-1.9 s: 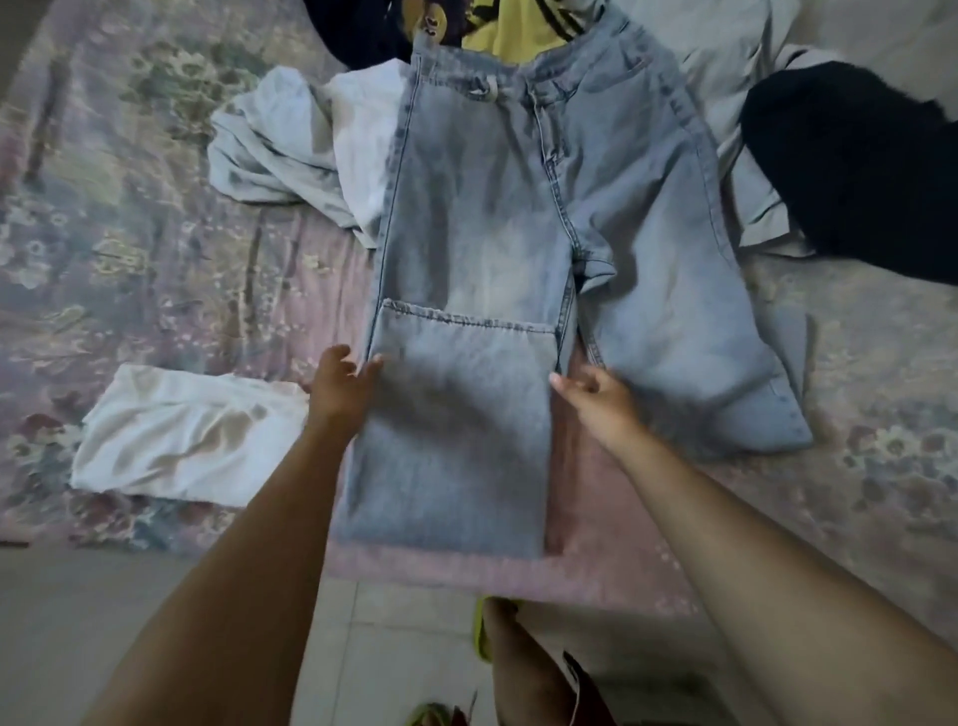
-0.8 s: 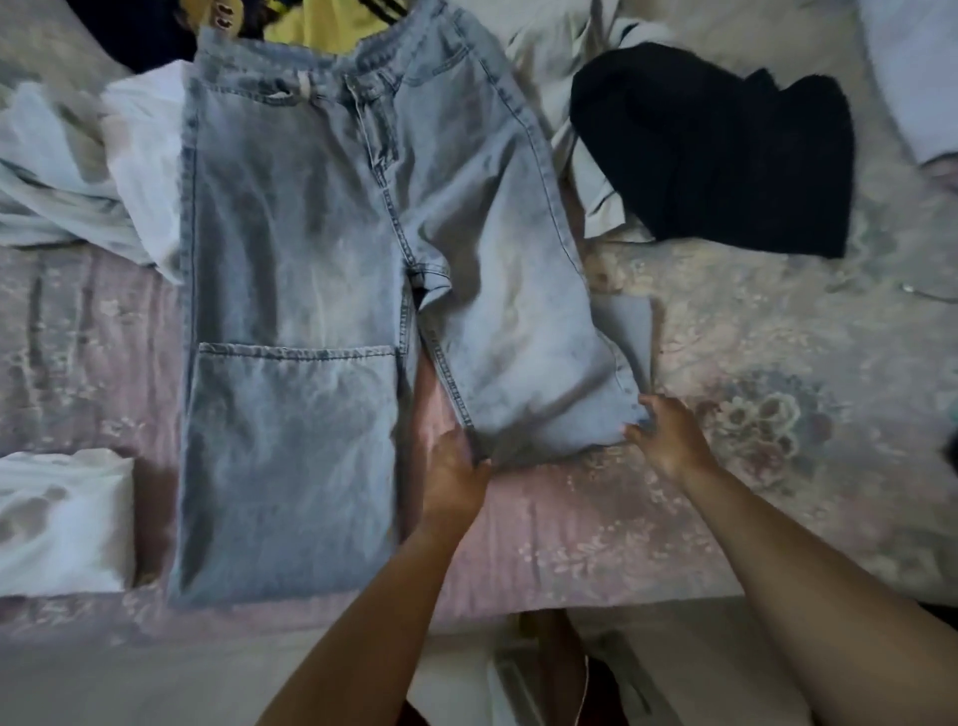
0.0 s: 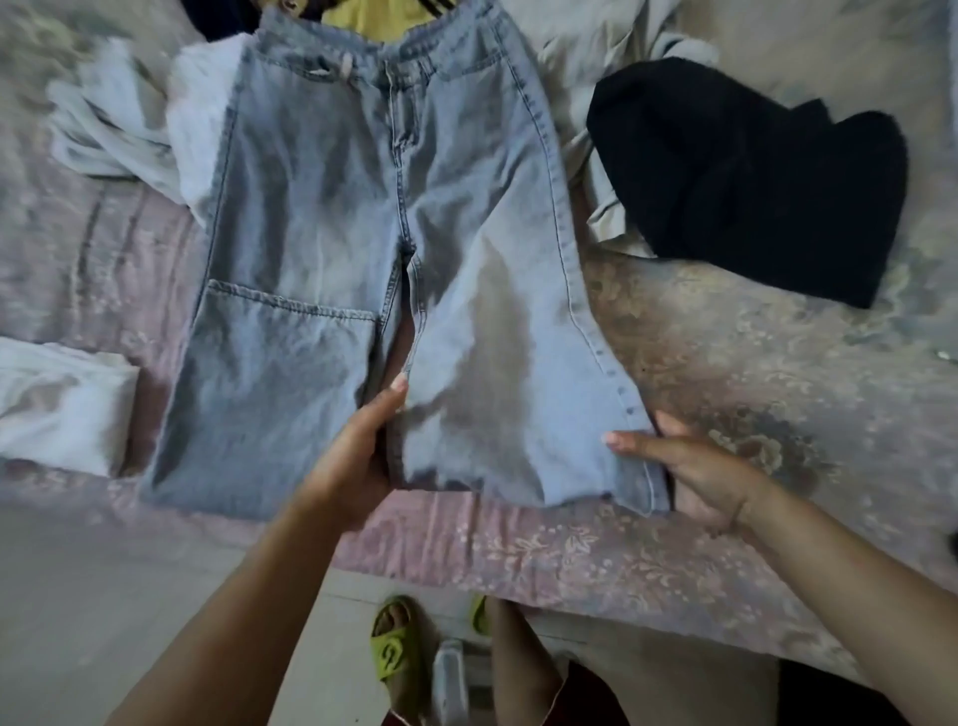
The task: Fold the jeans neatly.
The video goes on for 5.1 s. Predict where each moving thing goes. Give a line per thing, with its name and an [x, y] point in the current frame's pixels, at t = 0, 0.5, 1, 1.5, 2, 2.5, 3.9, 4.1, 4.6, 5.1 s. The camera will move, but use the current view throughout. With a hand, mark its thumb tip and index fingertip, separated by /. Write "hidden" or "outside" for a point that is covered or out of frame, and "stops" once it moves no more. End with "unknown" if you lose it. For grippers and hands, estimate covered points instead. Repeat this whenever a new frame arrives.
light blue jeans: [404, 240] [407, 257] [408, 252] [366, 336] [172, 566] [329, 364] [408, 265] stops
left hand: [414, 385]/[437, 384] [437, 388]/[430, 390] [455, 532]/[445, 551] outside outside outside/[483, 707] [490, 352]/[491, 311] [479, 338]/[469, 295] [487, 342]/[480, 304] [390, 411]/[386, 373]
right hand: [604, 442]/[586, 410] [598, 409]/[603, 405] [572, 525]/[578, 529] outside outside outside/[715, 684] [540, 328]/[521, 299] [538, 315]/[528, 283] [503, 338]/[511, 293] [478, 391]/[485, 340]

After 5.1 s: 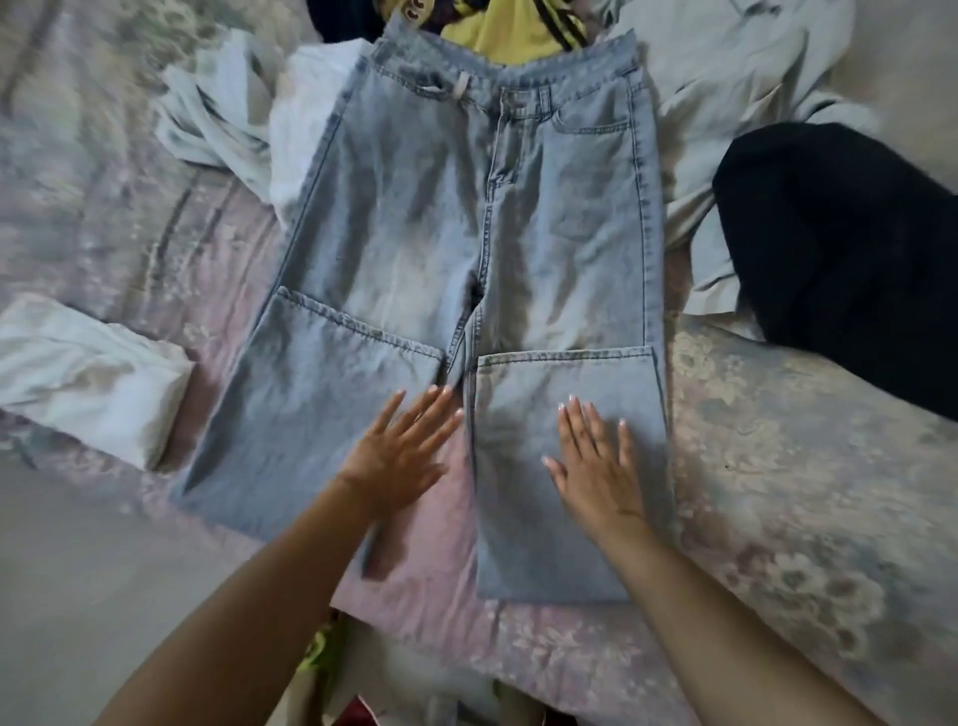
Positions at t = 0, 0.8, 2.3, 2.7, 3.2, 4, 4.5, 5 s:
light blue jeans: [482, 307] [426, 313] [579, 309] [574, 332] [566, 353] [563, 361] [569, 432] [571, 419]
left hand: [436, 466]/[439, 419] [190, 482]/[219, 475] [645, 398]/[644, 405] [649, 446]/[685, 409] [516, 576]/[546, 548] [491, 584]/[503, 562] outside/[573, 725] [554, 381]/[581, 345]
right hand: [534, 458]/[553, 403] [221, 530]/[254, 468] [683, 589]/[678, 585] [680, 582]/[679, 588] [644, 561]/[649, 560] [662, 570]/[651, 578] [723, 678]/[721, 696] [615, 445]/[644, 407]

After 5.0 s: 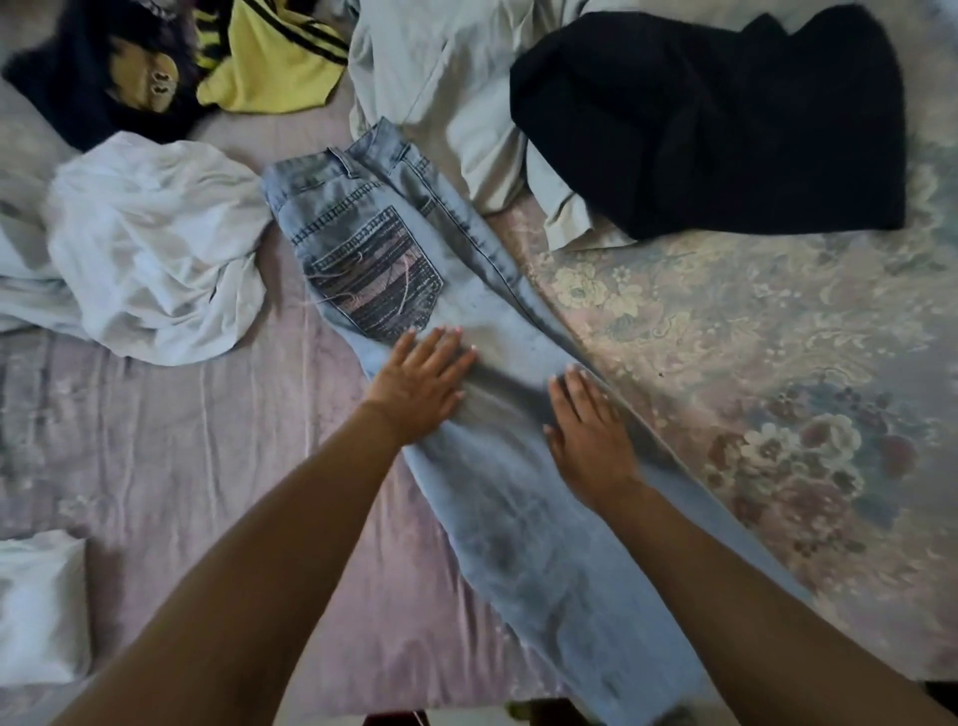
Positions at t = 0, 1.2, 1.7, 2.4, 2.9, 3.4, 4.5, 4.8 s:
light blue jeans: [501, 404] [489, 380] [478, 349] [519, 394] [494, 386] [525, 399] [478, 417] [480, 398]
left hand: [460, 377]/[470, 330] [439, 206]/[454, 166] [445, 188]/[464, 133] [463, 353]/[476, 304] [587, 705]/[617, 619] [633, 690]/[645, 671] [387, 467]/[392, 491] [393, 425]/[392, 431]
right hand: [546, 410]/[556, 360] [540, 310]/[556, 326] [514, 308]/[543, 275] [474, 483]/[513, 467] [644, 624]/[656, 562] [750, 611]/[696, 561] [566, 416]/[571, 423] [574, 393]/[578, 404]

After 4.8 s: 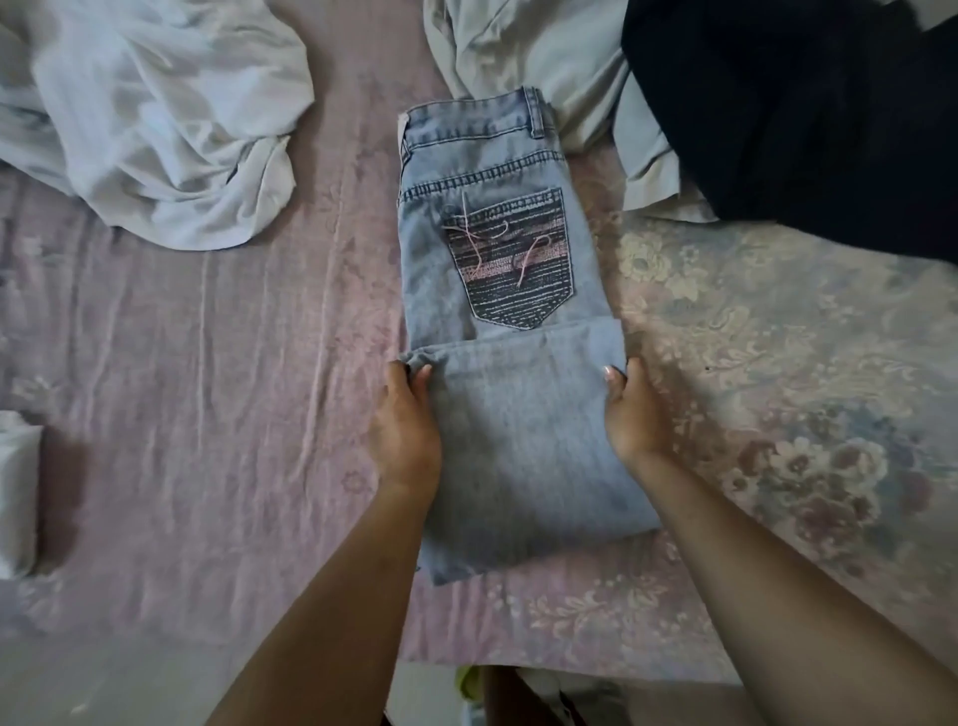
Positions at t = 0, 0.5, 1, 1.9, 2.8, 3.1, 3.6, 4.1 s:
light blue jeans: [516, 352] [515, 356] [515, 357] [503, 417] [508, 285] stops
left hand: [421, 362]/[414, 368] [433, 384]/[406, 396] [471, 593]/[489, 499] [380, 593]/[447, 540] [406, 265]/[386, 251] [393, 255]/[371, 256] [368, 180]/[364, 222] [352, 169]/[376, 219]
right hand: [616, 366]/[616, 379] [612, 382]/[627, 392] [593, 550]/[569, 464] [624, 579]/[562, 550] [600, 279]/[611, 263] [584, 258]/[586, 262] [606, 169]/[601, 206] [610, 155]/[596, 191]

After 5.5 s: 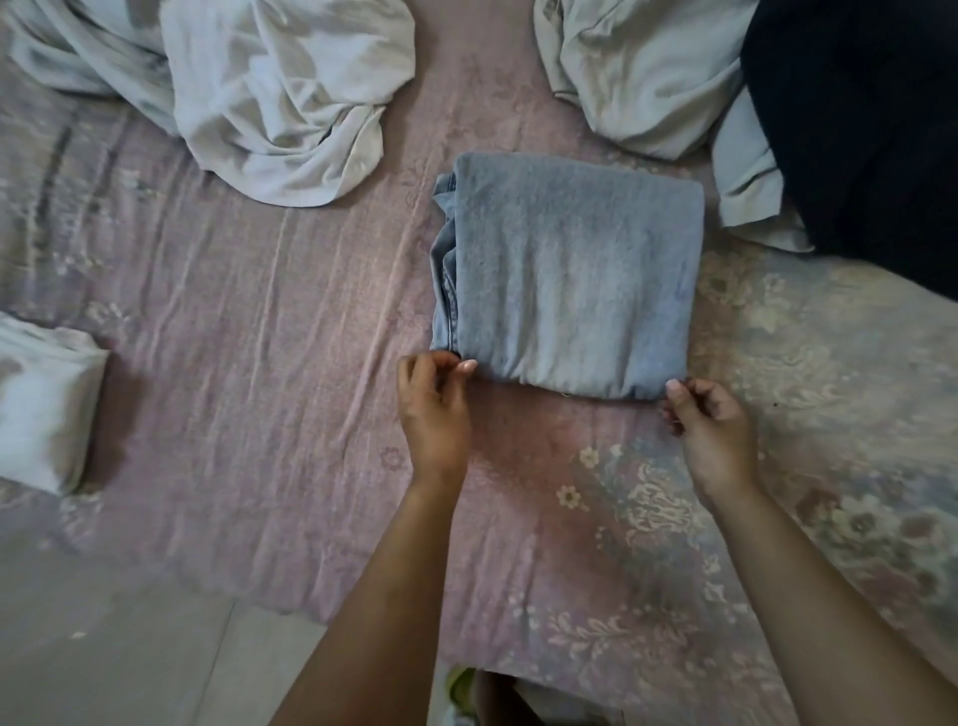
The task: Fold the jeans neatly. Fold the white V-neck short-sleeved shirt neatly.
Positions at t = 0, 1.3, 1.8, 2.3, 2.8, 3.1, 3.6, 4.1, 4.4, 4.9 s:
light blue jeans: [573, 277] [566, 283] [563, 288] [560, 300] [531, 420] [350, 422] outside outside outside outside
left hand: [466, 361]/[461, 365] [489, 328]/[470, 297] [562, 247]/[547, 181] [542, 254]/[541, 187] [481, 380]/[467, 356] [322, 398]/[325, 353] outside [19, 182]/[3, 112] [41, 165]/[40, 105] [138, 163]/[133, 103]
right hand: [675, 379]/[679, 387] [655, 352]/[685, 333] [571, 242]/[597, 180] [580, 267]/[581, 192] [563, 356]/[525, 316] [321, 304]/[324, 292] outside [32, 283]/[48, 157] [39, 248]/[55, 145] [249, 99]/[263, 7]

